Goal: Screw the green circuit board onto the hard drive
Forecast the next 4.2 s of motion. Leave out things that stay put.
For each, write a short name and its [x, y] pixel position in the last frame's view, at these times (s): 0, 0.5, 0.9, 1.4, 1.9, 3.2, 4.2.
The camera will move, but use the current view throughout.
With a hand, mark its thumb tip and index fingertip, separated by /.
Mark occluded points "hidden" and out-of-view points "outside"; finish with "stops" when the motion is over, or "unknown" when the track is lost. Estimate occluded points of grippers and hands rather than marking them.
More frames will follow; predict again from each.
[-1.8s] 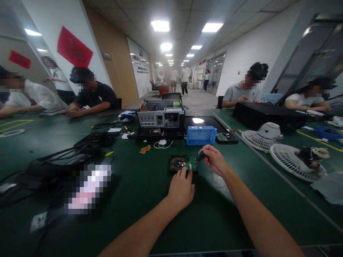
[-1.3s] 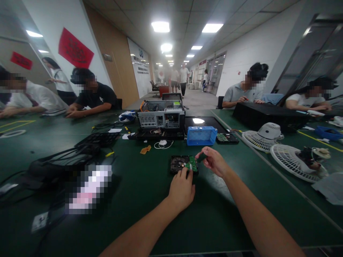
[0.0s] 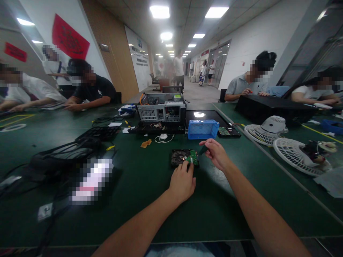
right hand: [206, 143]/[207, 145] [206, 143]/[200, 144] [205, 144]/[199, 144] [205, 141]/[202, 144] [205, 142]/[200, 142] [205, 142]/[199, 143] [205, 145]/[199, 145]

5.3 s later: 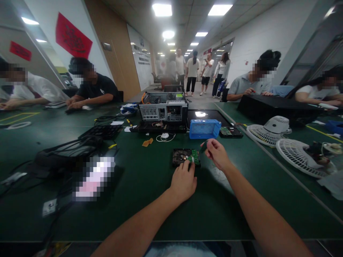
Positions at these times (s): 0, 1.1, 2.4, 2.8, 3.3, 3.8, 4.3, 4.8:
black hard drive with green circuit board: [186, 157] [186, 158] [188, 159] [187, 159] [187, 160] [187, 160] [188, 160] [189, 169]
dark green-handled screwdriver: [204, 148] [220, 150] [218, 149] [203, 158] [203, 158] [204, 158] [209, 151] [215, 145]
left hand: [196, 177]/[195, 162] [196, 177]/[195, 162] [188, 166]/[177, 148] [190, 171]/[184, 151] [189, 172]/[186, 154] [189, 172]/[187, 154] [189, 171]/[187, 153] [180, 157]/[178, 156]
right hand: [207, 141]/[206, 144] [221, 151]/[220, 145] [215, 150]/[217, 152] [201, 162]/[199, 161] [201, 163]/[199, 161] [199, 162]/[198, 162] [204, 152]/[203, 151] [208, 144]/[209, 147]

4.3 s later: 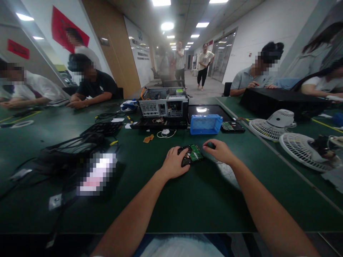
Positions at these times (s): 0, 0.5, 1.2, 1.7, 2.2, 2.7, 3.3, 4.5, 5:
black hard drive with green circuit board: [189, 155] [190, 164] [191, 164] [190, 164] [192, 164] [196, 165] stops
dark green-handled screwdriver: [211, 146] [216, 140] [210, 141] [209, 142] [208, 141] [207, 141] [207, 137] [210, 141] [209, 141]
left hand: [190, 166]/[188, 149] [181, 152]/[178, 151] [185, 154]/[186, 153] [185, 154]/[186, 153] [185, 155]/[187, 154] [186, 157]/[187, 155] stops
right hand: [205, 147]/[204, 146] [209, 138]/[210, 142] [205, 139]/[206, 141] [205, 139]/[205, 141] [202, 141]/[204, 137] [203, 143]/[209, 129] [206, 141]/[210, 130] [204, 142]/[207, 133] [204, 143]/[207, 132]

